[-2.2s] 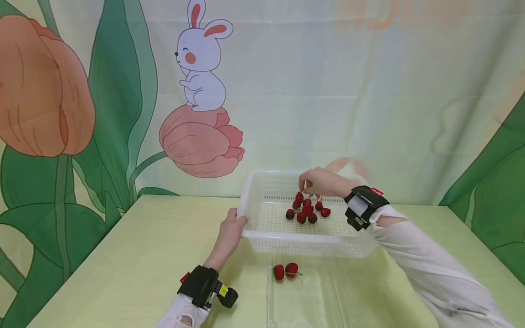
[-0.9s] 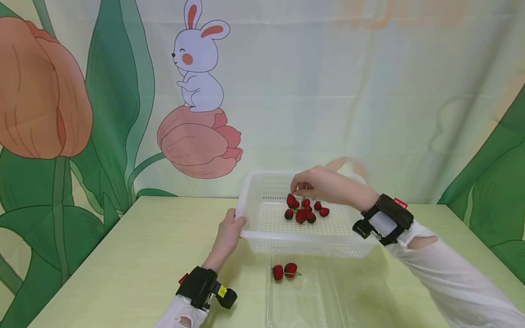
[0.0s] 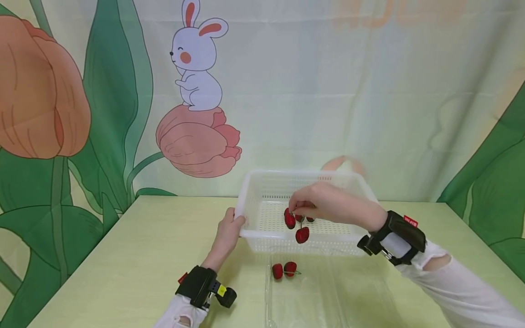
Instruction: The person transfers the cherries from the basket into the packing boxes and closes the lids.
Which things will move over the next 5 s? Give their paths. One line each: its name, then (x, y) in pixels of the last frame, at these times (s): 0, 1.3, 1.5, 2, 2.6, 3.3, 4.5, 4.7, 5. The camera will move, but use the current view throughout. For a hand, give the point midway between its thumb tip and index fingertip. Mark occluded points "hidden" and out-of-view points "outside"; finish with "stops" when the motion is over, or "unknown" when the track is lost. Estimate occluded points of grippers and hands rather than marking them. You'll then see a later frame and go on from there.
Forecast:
pair of red cherries: (296, 228) (305, 253) (307, 256) (309, 260) (309, 263) (309, 271) (307, 275) stops
right hand: (286, 211) (290, 234) (291, 237) (291, 240) (291, 244) (294, 249) (291, 253) stops

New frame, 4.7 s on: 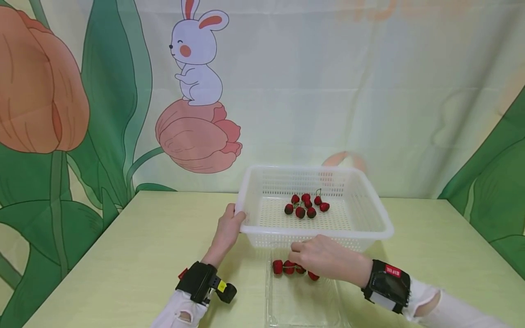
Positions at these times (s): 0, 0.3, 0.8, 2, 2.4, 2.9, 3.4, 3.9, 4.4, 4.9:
right hand: (291, 250) (288, 249) (287, 228) (291, 175) (296, 174) (300, 175) (302, 182) (304, 191) stops

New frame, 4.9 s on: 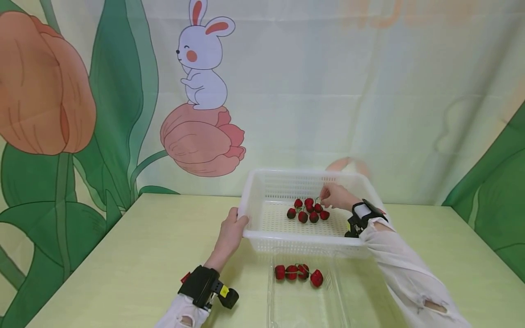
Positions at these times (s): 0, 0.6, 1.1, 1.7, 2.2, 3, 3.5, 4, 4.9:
pair of red cherries: (322, 211) (322, 212) (322, 211) (320, 207) (314, 201) (309, 183) (303, 181) (295, 191) (289, 232)
right hand: (309, 196) (307, 196) (307, 195) (306, 192) (303, 186) (301, 171) (296, 168) (290, 177) (284, 215)

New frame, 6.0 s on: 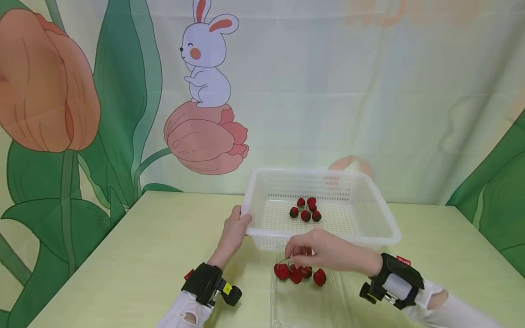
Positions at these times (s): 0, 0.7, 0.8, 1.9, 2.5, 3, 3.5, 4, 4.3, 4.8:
pair of red cherries: (290, 273) (290, 278) (290, 279) (293, 284) stops
right hand: (281, 252) (282, 256) (282, 256) (280, 261) (277, 260) (276, 262) (276, 260) (276, 258) (277, 258) (280, 241)

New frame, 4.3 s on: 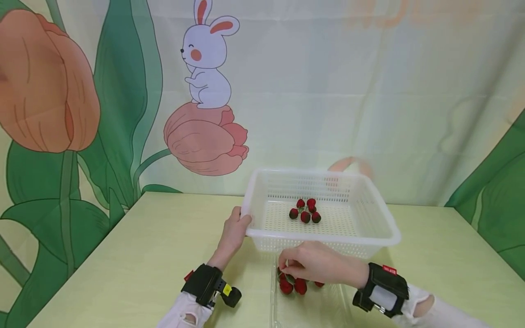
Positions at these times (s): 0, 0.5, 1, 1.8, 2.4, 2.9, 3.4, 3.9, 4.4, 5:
right hand: (277, 259) (280, 241) (289, 203) (289, 172) (292, 175) (296, 183) (299, 195) (301, 204) (302, 210) (309, 212)

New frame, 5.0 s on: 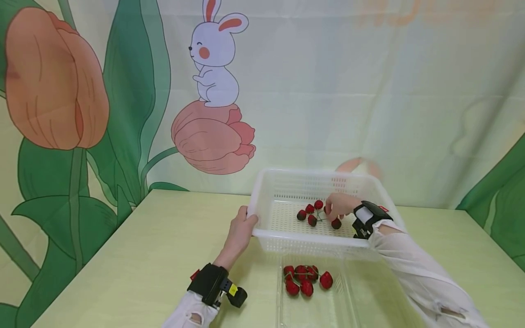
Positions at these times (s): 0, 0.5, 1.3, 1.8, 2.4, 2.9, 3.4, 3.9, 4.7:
pair of red cherries: (331, 218) (333, 217) (337, 216) (335, 215) (337, 211) (334, 204) (331, 200) (329, 185) (314, 186)

